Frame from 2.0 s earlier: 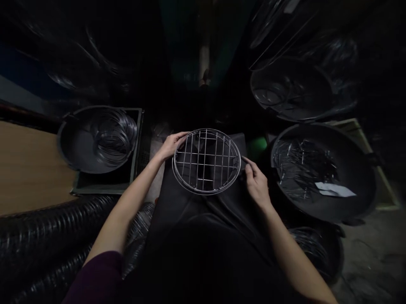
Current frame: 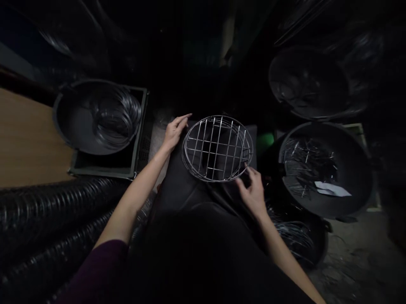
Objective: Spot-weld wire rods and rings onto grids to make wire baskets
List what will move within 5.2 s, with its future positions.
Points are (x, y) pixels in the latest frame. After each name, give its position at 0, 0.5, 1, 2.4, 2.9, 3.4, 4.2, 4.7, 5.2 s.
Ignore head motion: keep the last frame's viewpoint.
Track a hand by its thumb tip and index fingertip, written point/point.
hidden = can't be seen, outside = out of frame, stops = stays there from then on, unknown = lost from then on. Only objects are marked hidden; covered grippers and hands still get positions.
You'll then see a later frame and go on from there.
round wire basket: (217, 149) (220, 144) (219, 143) (220, 138) (213, 141) (231, 125) (235, 127) (228, 131) (226, 108)
wire ring: (217, 149) (220, 145) (219, 144) (220, 139) (213, 141) hidden hidden hidden hidden
short wire rods: hidden hidden hidden hidden hidden (319, 155) (293, 157) (275, 150) (223, 116)
left hand: (190, 115)/(193, 112) (199, 115)/(202, 108) (197, 118)/(201, 112) (204, 120)/(201, 114) (232, 114)/(215, 103) (213, 139)/(233, 97) (220, 144)/(225, 102) (216, 145)/(224, 115) (208, 124)/(219, 92)
right hand: (234, 172)/(244, 158) (251, 154)/(257, 143) (252, 157)/(250, 148) (214, 172)/(242, 158) (299, 159)/(303, 160) (319, 158)/(315, 155) (295, 157)/(289, 159) (279, 151)/(271, 145) (230, 125)/(219, 116)

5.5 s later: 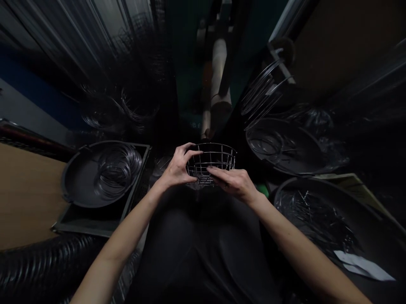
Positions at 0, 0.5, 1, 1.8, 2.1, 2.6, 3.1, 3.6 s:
round wire basket: (211, 163) (210, 153) (209, 153) (205, 144) (206, 142) (198, 148) (203, 163) (210, 157)
short wire rods: (208, 169) (208, 156) hidden hidden hidden hidden hidden hidden
left hand: (197, 178)/(201, 153) (198, 165)/(201, 141) (198, 162)/(201, 140) (197, 144)/(199, 123) (198, 146)/(196, 120) (184, 158)/(168, 130) (195, 175)/(196, 154) (202, 167)/(202, 146)
right hand: (212, 177)/(206, 170) (212, 164)/(206, 157) (215, 160)/(212, 153) (216, 135)/(221, 139) (228, 133)/(227, 136) (230, 201)/(225, 195) (202, 173)/(201, 165) (212, 166)/(206, 157)

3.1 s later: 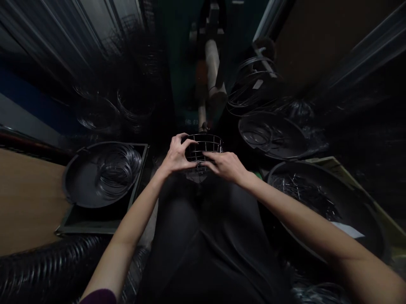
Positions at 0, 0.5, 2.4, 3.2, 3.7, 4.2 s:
round wire basket: (203, 152) (209, 147) (205, 133) (207, 126) (201, 145) (211, 158)
short wire rods: hidden hidden hidden (304, 174) (292, 193) (216, 161)
left hand: (197, 163)/(196, 144) (203, 156)/(201, 136) (190, 147)/(173, 126) (194, 150)/(186, 123) (187, 158)/(169, 132) (202, 171)/(206, 152)
right hand: (203, 161)/(201, 154) (211, 154)/(205, 147) (267, 195)/(269, 198) (300, 173)/(296, 172) (284, 186)/(288, 189) (215, 164)/(213, 162)

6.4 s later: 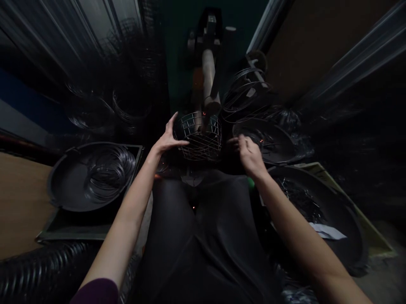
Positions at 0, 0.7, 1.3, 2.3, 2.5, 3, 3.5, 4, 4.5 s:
round wire basket: (199, 137) (189, 155) (206, 152) (200, 145) (200, 143) (199, 138) (199, 133) (199, 132) (199, 156)
left hand: (189, 146)/(180, 117) (180, 164)/(176, 135) (193, 161)/(198, 141) (194, 148)/(195, 129) (193, 145)/(195, 126) (190, 138)/(183, 112) (189, 150)/(176, 124) (187, 151)/(172, 121) (192, 166)/(185, 141)
right hand: (239, 135)/(228, 144) (205, 165)/(202, 164) (209, 159)/(204, 154) (211, 144)/(210, 141) (211, 140)/(210, 140) (228, 140)/(229, 137) (262, 200)/(266, 203) (286, 198)/(284, 196) (274, 185)/(276, 189)

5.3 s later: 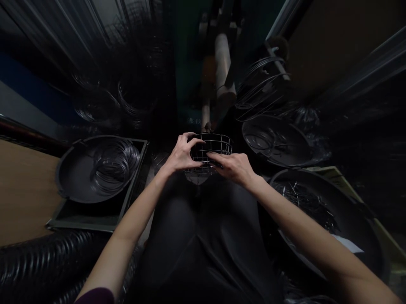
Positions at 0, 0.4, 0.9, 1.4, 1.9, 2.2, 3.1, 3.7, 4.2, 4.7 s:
round wire basket: (210, 152) (210, 152) (210, 148) (209, 146) (207, 136) (205, 135) (210, 152) (211, 149) (210, 147) (206, 141)
left hand: (202, 164)/(203, 144) (203, 162)/(205, 142) (204, 157)/(205, 136) (203, 150)/(204, 130) (204, 135)/(202, 116) (195, 145)/(186, 115) (201, 161)/(201, 143) (203, 157)/(204, 139) (203, 152)/(204, 133) (202, 143)/(201, 125)
right hand: (212, 162)/(206, 153) (213, 160)/(208, 153) (214, 154)/(209, 149) (220, 148)/(218, 146) (217, 131)/(220, 130) (255, 133)/(243, 140) (205, 158)/(209, 158) (215, 157)/(210, 154) (215, 150)/(211, 147) (218, 138)/(218, 137)

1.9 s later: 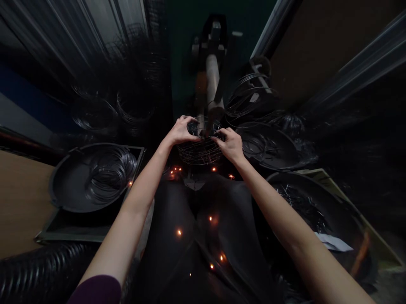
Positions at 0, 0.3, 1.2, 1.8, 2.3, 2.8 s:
round wire basket: (202, 142) (199, 141) (204, 156) (206, 154) (205, 152) (201, 147)
left hand: (199, 141)/(197, 123) (190, 150)/(181, 122) (196, 165)/(196, 149) (198, 161)/(199, 144) (198, 157)/(198, 139) (197, 148)/(196, 132)
right hand: (211, 137)/(213, 136) (244, 139)/(234, 144) (200, 162)/(204, 163) (210, 161)/(205, 159) (209, 154)/(205, 152) (212, 143)/(212, 142)

